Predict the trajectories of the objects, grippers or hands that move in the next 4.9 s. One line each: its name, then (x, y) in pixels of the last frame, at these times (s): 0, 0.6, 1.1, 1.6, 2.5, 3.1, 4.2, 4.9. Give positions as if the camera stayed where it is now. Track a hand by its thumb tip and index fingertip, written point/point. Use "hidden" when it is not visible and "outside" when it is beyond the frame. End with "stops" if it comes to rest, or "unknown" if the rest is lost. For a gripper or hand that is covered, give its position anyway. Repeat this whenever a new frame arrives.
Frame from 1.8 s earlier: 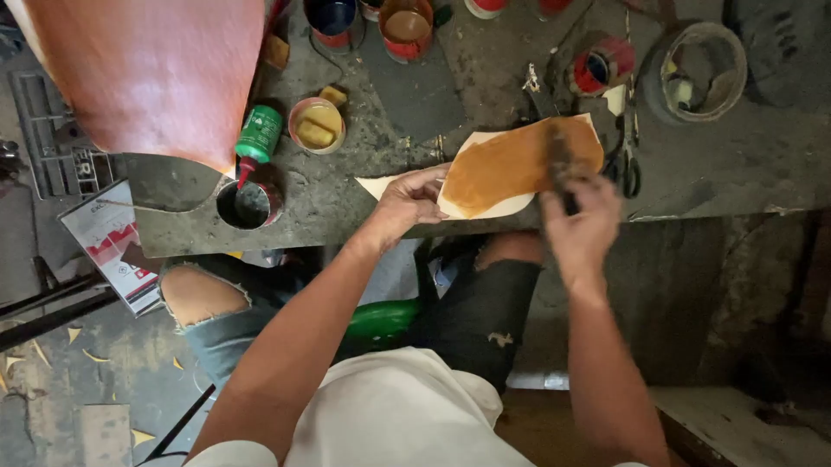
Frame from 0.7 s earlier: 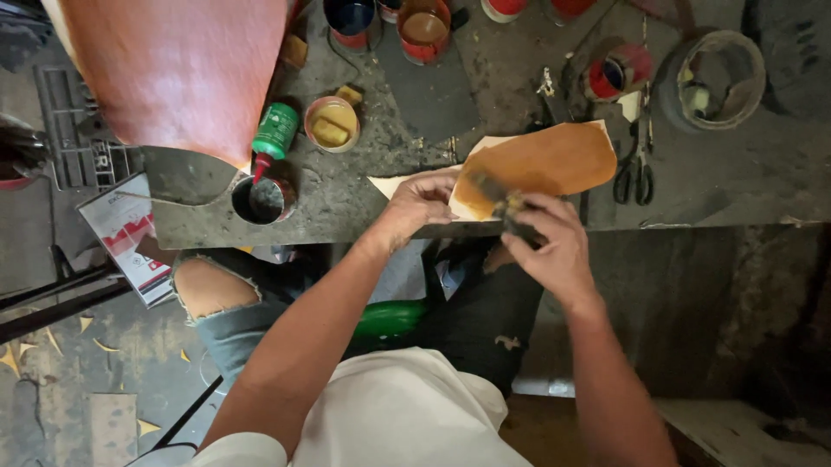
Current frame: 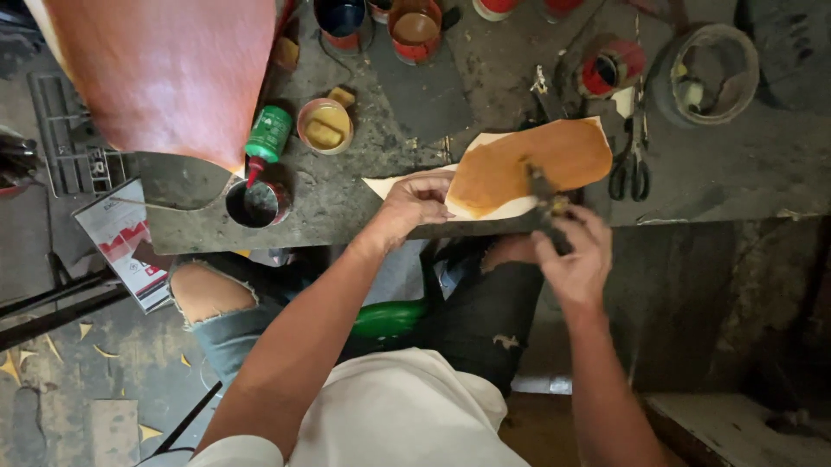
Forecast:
black clamp with a yellow sponge tip: (548, 205) (496, 243) (517, 217) (498, 224) (546, 226) (622, 203) (603, 164) (605, 197)
right hand: (540, 233)/(553, 224) (500, 273)/(506, 256) (513, 250)/(526, 240) (495, 253)/(506, 240) (535, 255)/(550, 246) (597, 229)/(617, 223) (586, 188)/(605, 184) (588, 222)/(607, 216)

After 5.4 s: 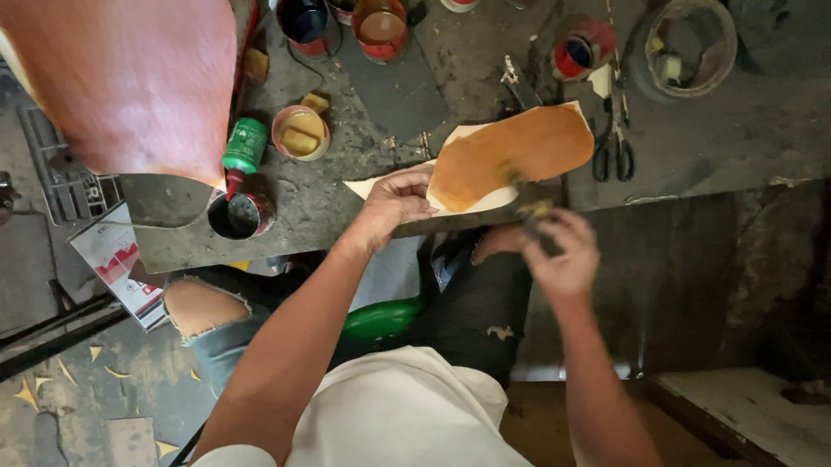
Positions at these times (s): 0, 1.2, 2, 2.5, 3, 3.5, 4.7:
black clamp with a yellow sponge tip: (531, 209) (672, 272) (417, 149) (295, 117) (307, 121) (406, 176) (425, 202)
wider dark-tan leather piece: (510, 154) (754, 115) (645, 130) stops
long light leather piece with a pointed tip: (491, 201) (491, 201) (404, 184) (403, 194) (413, 190) (419, 184) (423, 177)
left hand: (432, 206)/(433, 180) (729, 162)/(753, 105) (468, 195)/(469, 187) (394, 222)/(366, 173) (389, 217)/(368, 177) (341, 193)/(344, 180) (330, 191)/(339, 184)
right hand: (522, 239)/(536, 229) (648, 291)/(655, 294) (421, 178)/(427, 155) (323, 136)/(320, 129) (330, 141)/(323, 123) (408, 208)/(420, 183) (420, 235)/(430, 223)

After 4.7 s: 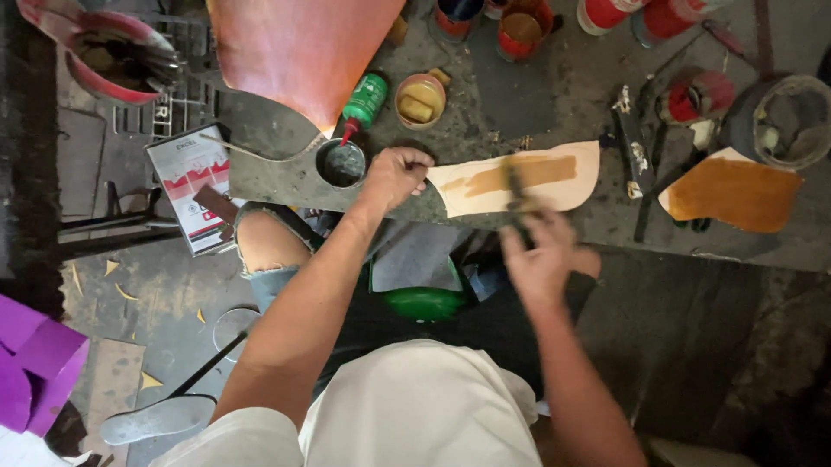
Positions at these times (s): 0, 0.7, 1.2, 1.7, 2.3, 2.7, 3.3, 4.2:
black clamp with a yellow sponge tip: (519, 201) (490, 201) (557, 215) (473, 199) (448, 102) (554, 222) (590, 234) (608, 205)
long light leather piece with a pointed tip: (514, 179) (506, 177) (511, 177) (508, 174) (478, 180) (520, 174) (537, 179) (535, 178)
right hand: (504, 231)/(520, 222) (478, 229)/(492, 218) (542, 243)/(555, 238) (466, 229)/(480, 217) (448, 129)/(455, 115) (543, 246)/(558, 236) (570, 259)/(587, 255) (590, 231)/(608, 227)

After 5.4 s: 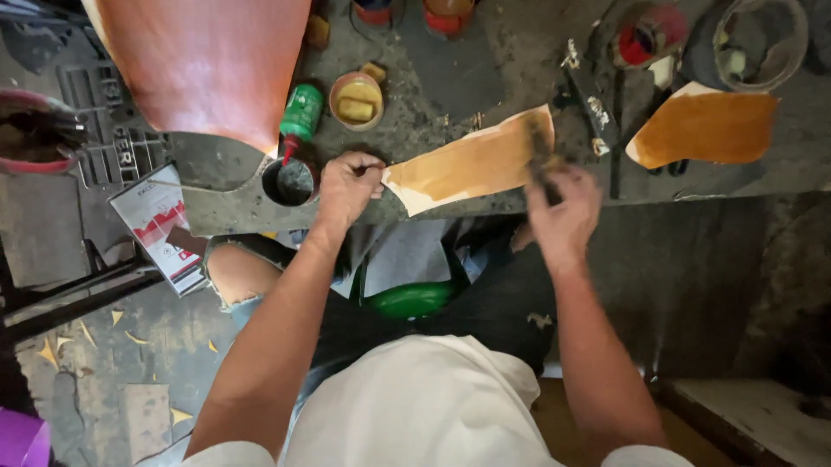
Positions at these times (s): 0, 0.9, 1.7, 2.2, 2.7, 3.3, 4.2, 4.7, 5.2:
black clamp with a yellow sponge tip: (543, 161) (500, 181) (439, 231) (447, 242) (428, 223) (437, 220) (472, 186) (448, 193) (424, 223)
right hand: (529, 183)/(543, 180) (498, 208)/(512, 195) (437, 257)/(444, 247) (446, 265)/(456, 254) (423, 250)/(435, 237) (443, 241)/(447, 228) (462, 218)/(476, 208) (441, 222)/(453, 209) (429, 248)/(436, 234)

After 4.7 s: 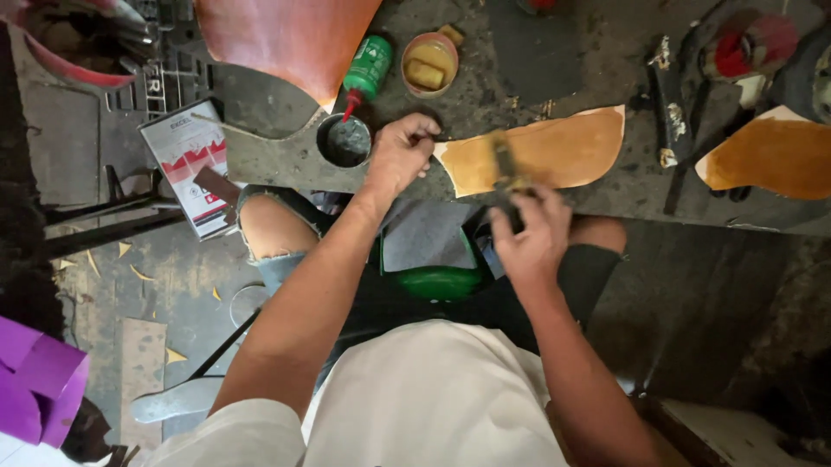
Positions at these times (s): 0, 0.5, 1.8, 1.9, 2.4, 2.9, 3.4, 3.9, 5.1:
black clamp with a yellow sponge tip: (508, 180) (479, 209) (598, 161) (561, 173) (632, 170) (645, 164) (648, 172) (625, 220) (644, 179)
right hand: (493, 209)/(511, 198) (478, 235)/(490, 222) (577, 186)/(596, 180) (545, 200)/(565, 193) (610, 202)/(632, 195) (627, 194)/(649, 186) (637, 203)/(657, 195) (614, 239)/(628, 233) (630, 211)/(650, 199)

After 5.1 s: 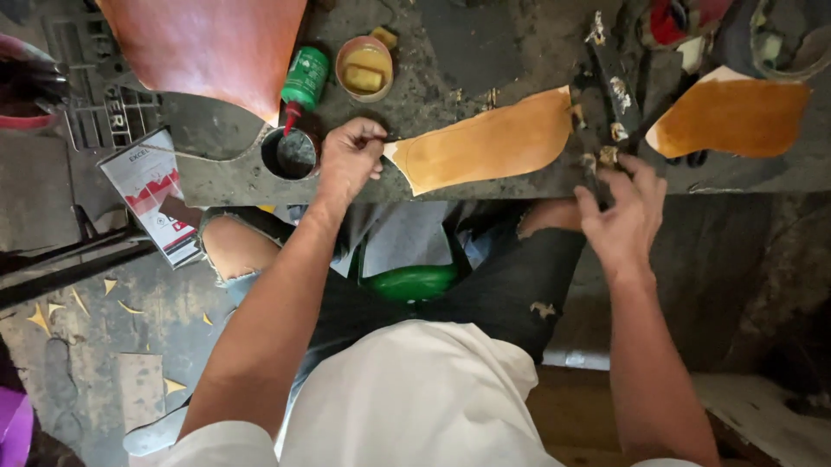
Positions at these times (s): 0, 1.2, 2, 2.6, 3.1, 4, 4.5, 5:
black clamp with a yellow sponge tip: (592, 156) (521, 233) (476, 217) (440, 229) (475, 190) (430, 187) (496, 163) (504, 172)
left hand: (377, 145)/(385, 137) (377, 145)/(385, 137) (360, 225)/(365, 221) (277, 233)/(265, 219) (266, 226)/(231, 219) (260, 223)/(224, 219) stops
right hand: (584, 190)/(600, 175) (521, 264)/(535, 251) (472, 246)/(483, 236) (438, 253)/(451, 243) (463, 221)/(476, 216) (427, 220)/(443, 206) (485, 196)/(501, 188) (492, 205)/(507, 198)

